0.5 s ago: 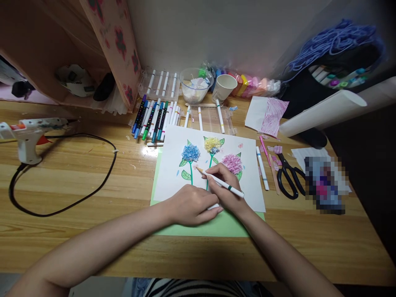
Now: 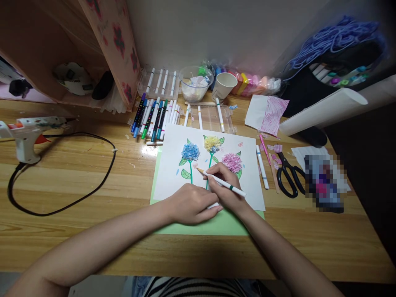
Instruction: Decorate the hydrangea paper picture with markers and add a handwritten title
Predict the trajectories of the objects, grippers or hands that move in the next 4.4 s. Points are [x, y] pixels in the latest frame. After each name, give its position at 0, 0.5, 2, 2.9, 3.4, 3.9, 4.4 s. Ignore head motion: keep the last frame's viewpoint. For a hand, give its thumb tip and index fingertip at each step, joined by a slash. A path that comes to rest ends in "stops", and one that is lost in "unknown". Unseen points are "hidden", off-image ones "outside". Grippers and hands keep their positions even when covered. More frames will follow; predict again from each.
white marker with peach tip and dark green band: [222, 181] [222, 181] [271, 183] stops
left hand: [221, 208]/[210, 207] [220, 208]/[210, 207] [216, 202]/[221, 202] stops
right hand: [208, 177]/[208, 176] [209, 176]/[209, 175] [247, 171]/[255, 184] stops

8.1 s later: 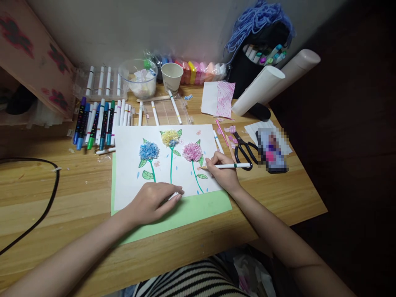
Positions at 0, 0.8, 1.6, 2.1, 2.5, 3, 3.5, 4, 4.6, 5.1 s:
white marker with peach tip and dark green band: [225, 166] [226, 166] [223, 145] [203, 131] [200, 133] [201, 132] [200, 132] [201, 132] [199, 134] [199, 135]
white marker cap: [174, 196] [174, 195] [178, 206] [173, 197] stops
left hand: [177, 196]/[184, 194] [178, 197]/[184, 193] [181, 207]/[187, 204] [179, 195]/[182, 200] [179, 192]/[183, 200] stops
right hand: [206, 160]/[215, 169] [207, 159]/[216, 169] [205, 138]/[209, 139] [186, 130]/[196, 136] [184, 132]/[194, 138] [185, 130]/[195, 137] [184, 130]/[195, 137] [185, 130]/[196, 137] [182, 135]/[192, 139] [182, 135]/[192, 139]

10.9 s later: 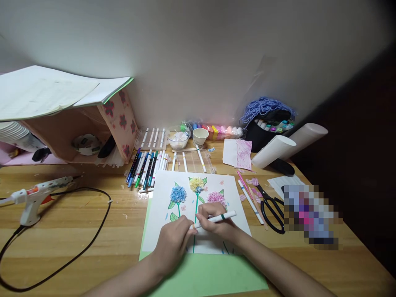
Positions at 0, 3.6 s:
white marker with peach tip and dark green band: [215, 219] [178, 169]
left hand: [193, 229]/[193, 233] [176, 183]/[170, 189]
right hand: [196, 216]/[210, 224] [359, 240]/[346, 232]

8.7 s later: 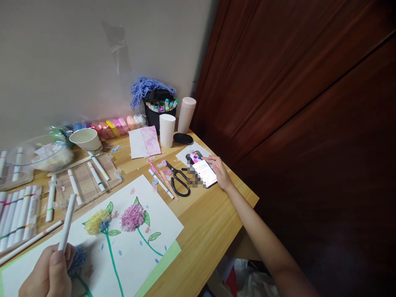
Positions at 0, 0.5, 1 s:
right hand: [212, 164]/[207, 159] [213, 183]/[211, 156] [207, 173]/[205, 154]

